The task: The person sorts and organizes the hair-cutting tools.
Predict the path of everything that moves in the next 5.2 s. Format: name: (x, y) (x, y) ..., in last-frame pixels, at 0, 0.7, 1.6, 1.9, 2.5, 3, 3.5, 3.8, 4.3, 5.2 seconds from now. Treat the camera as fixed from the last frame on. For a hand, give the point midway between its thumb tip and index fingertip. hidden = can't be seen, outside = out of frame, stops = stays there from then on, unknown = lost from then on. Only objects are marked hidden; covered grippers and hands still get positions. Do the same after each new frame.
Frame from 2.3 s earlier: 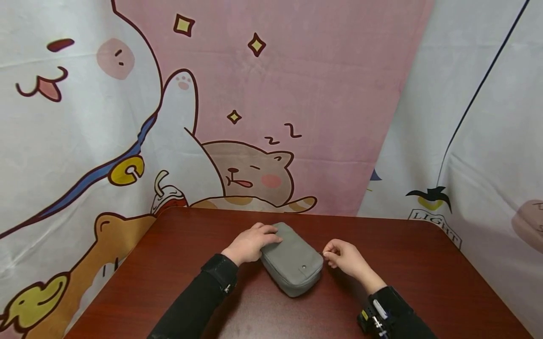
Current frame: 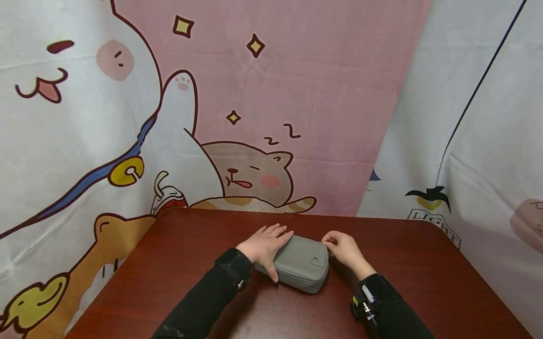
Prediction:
right hand: (327, 246) (328, 247) (334, 252) (336, 254) (337, 257) (339, 260) (340, 262) (340, 264) (340, 266) (338, 274)

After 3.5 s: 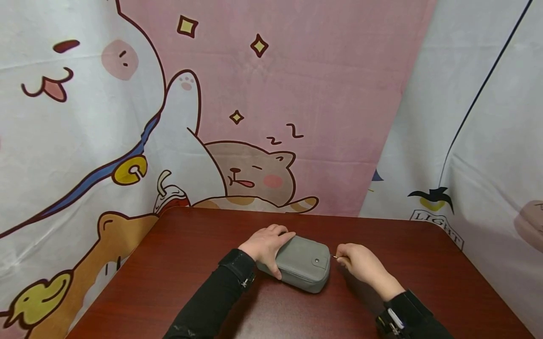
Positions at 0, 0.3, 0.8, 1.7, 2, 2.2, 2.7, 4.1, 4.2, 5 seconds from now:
right hand: (342, 262) (343, 264) (342, 266) (340, 274) (339, 277) (337, 281) (337, 284) (327, 293) stops

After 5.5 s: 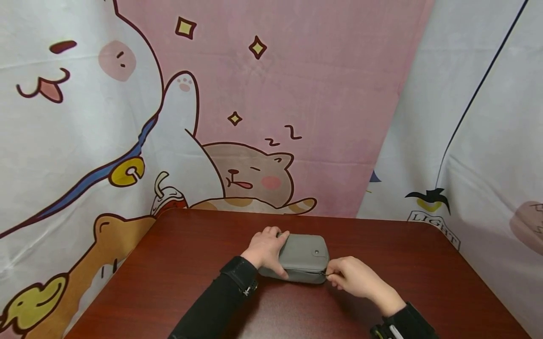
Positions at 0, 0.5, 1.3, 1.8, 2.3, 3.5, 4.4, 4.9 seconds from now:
right hand: (331, 281) (334, 268) (333, 258) (333, 257) (333, 257) (332, 258) stops

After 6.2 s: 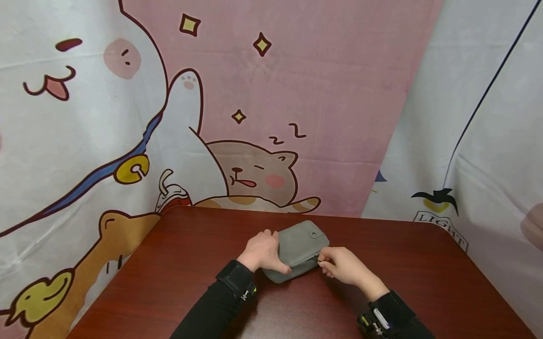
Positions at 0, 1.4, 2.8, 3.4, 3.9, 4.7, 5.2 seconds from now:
gray zippered case: (295, 251) (296, 251) (295, 251) (297, 253) (300, 256) (304, 260) (304, 260)
right hand: (323, 267) (304, 277) (301, 279) (307, 269) (309, 257) stops

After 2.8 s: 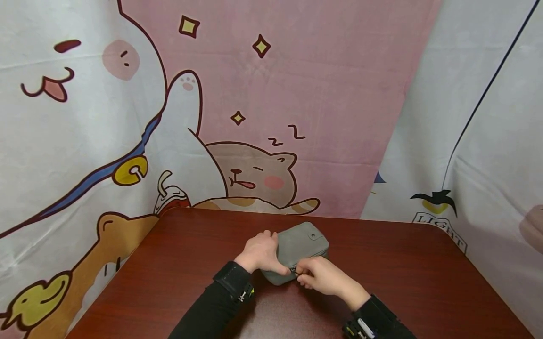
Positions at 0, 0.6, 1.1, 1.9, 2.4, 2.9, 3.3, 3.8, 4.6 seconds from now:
gray zippered case: (294, 252) (297, 255) (299, 257) (303, 262) (303, 261) (305, 260) stops
left hand: (286, 253) (288, 253) (290, 255) (295, 258) (295, 259) (290, 253) (285, 250) (281, 256) (281, 268)
right hand: (300, 281) (306, 271) (308, 259) (309, 260) (307, 259) (307, 256) stops

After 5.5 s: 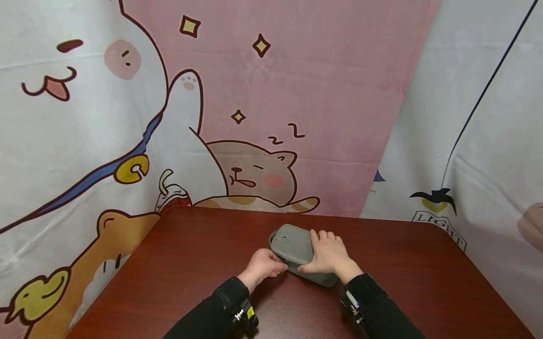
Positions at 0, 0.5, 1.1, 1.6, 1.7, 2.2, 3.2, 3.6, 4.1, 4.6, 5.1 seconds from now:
left hand: (288, 270) (289, 271) (289, 272) (289, 273) (289, 273) (286, 270) (281, 267) (277, 264) (270, 260) stops

